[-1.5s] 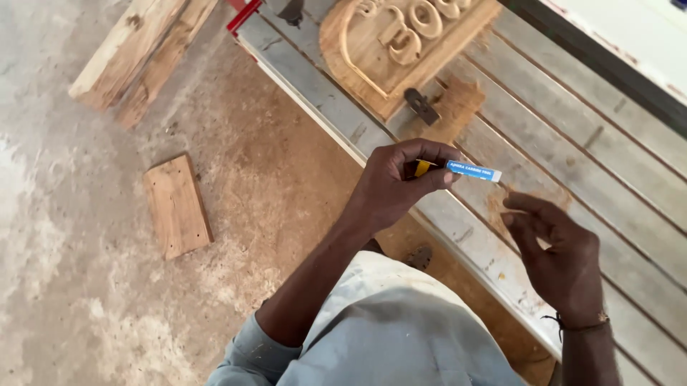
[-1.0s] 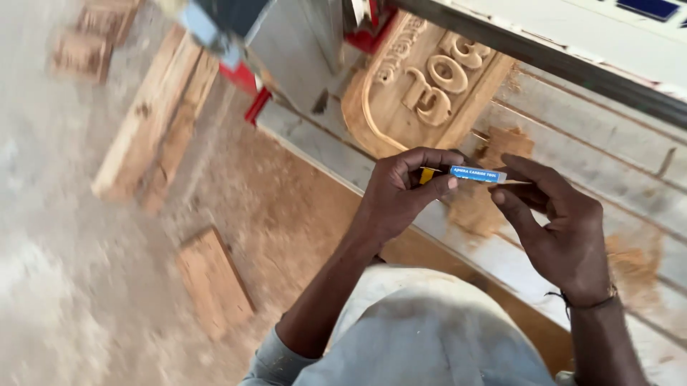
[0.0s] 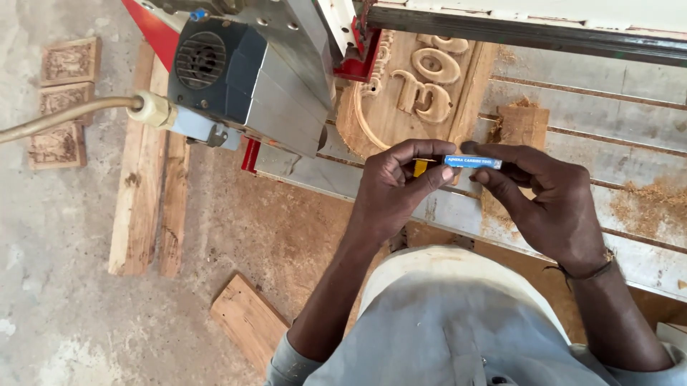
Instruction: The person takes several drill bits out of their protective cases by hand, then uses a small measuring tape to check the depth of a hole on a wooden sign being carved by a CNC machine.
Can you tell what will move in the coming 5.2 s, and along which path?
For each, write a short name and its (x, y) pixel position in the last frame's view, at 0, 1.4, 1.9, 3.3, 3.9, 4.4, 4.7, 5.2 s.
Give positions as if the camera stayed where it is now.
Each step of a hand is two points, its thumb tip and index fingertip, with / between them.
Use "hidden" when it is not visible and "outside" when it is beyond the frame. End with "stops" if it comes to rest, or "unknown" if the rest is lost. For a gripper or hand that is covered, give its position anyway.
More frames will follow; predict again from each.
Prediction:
clear plastic bit case with blue label and yellow cap: (470, 162) (481, 149) (478, 149) (482, 157) (484, 156) (483, 160) (479, 160) (470, 186)
left hand: (449, 171)/(451, 149) (461, 157)/(462, 137) (458, 158)/(459, 138) (459, 166)/(461, 143) (456, 161)/(459, 146) (451, 159)/(459, 148) (436, 157)/(451, 149) (436, 190)/(444, 175)
right hand: (480, 178)/(478, 148) (494, 165)/(490, 138) (491, 164)/(489, 138) (496, 173)/(492, 145) (514, 168)/(504, 139) (513, 169)/(499, 145) (510, 171)/(495, 150) (497, 197)/(488, 182)

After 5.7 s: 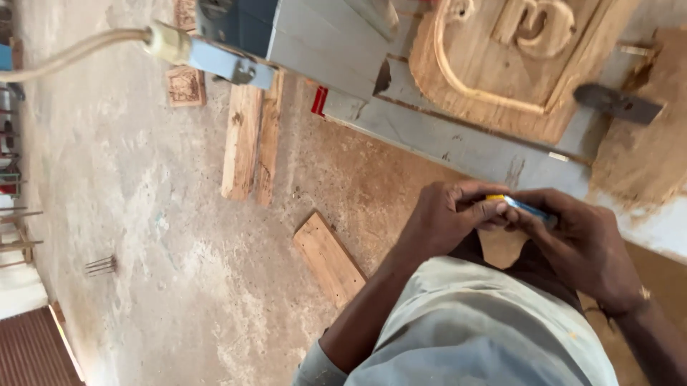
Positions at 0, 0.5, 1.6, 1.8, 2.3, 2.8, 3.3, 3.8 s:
clear plastic bit case with blue label and yellow cap: (526, 209) (409, 175) (384, 108) (383, 107) (379, 106) (379, 104) (379, 103) (379, 95)
left hand: (499, 202)/(507, 190) (392, 169)/(400, 163) (373, 106)/(377, 100) (371, 104)/(376, 100) (368, 101)/(373, 97) (369, 102)/(373, 96) (368, 103)/(372, 97) (366, 96)/(370, 88)
right hand: (517, 216)/(515, 199) (434, 177)/(441, 166) (445, 122)/(457, 106) (443, 122)/(453, 112) (387, 87)/(397, 77) (385, 87)/(393, 79) (392, 90)/(391, 78) (391, 91)/(391, 81)

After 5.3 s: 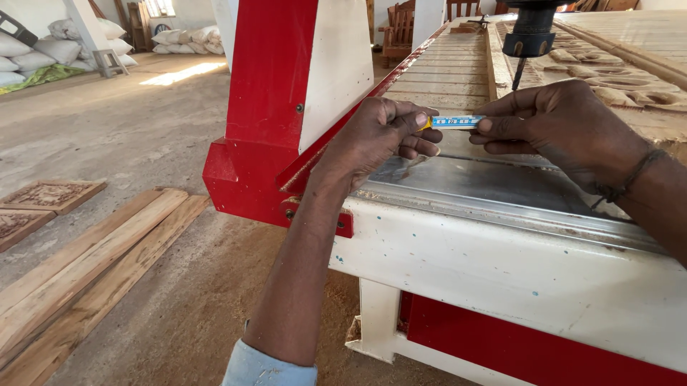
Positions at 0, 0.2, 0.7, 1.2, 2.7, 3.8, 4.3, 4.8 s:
left hand: (423, 116)/(432, 118) (426, 118)/(436, 114) (432, 117)/(434, 122) (423, 120)/(438, 115) (431, 119)/(440, 114) (427, 139)/(423, 132) (430, 140)/(433, 121) (431, 134)/(434, 110)

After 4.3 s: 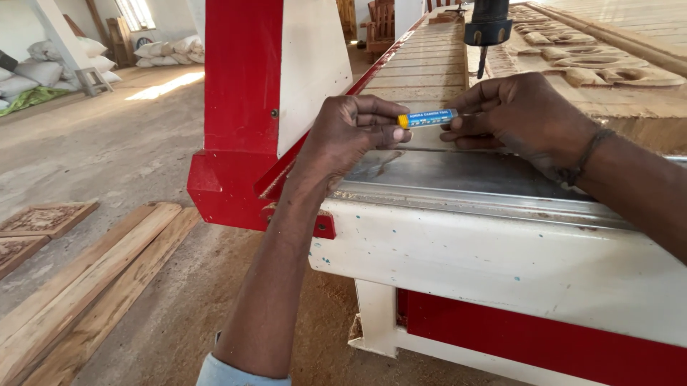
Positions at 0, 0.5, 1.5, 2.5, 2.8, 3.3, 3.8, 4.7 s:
right hand: (456, 123)/(454, 119) (461, 115)/(455, 114) (471, 91)/(467, 85) (489, 69)/(473, 80) (492, 65)/(474, 68) (489, 68)/(473, 71) (477, 88)/(481, 80) (491, 67)/(472, 76)

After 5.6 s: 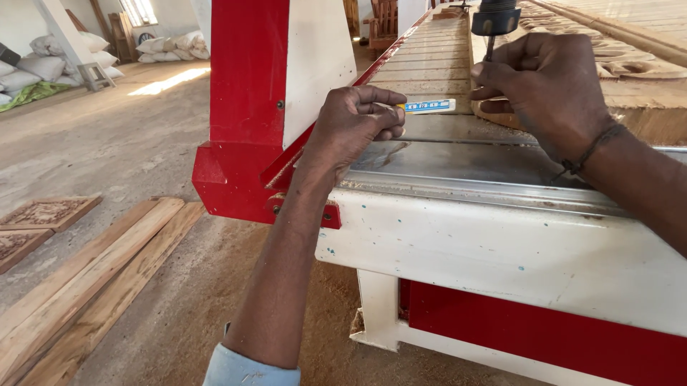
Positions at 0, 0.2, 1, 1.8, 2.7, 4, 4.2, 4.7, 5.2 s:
clear plastic bit case with blue label and yellow cap: (427, 107) (427, 106) (423, 106) (428, 110) (454, 90) (446, 75) stops
left hand: (399, 118)/(402, 102) (400, 117)/(402, 102) (396, 119)/(399, 103) (399, 120)/(400, 108) (429, 89)/(430, 84) (415, 75)/(418, 67) stops
right hand: (482, 68)/(487, 71) (481, 66)/(489, 76) (557, 75)/(552, 60) (527, 104)/(534, 87) (483, 72)/(497, 72) (492, 66)/(481, 64) stops

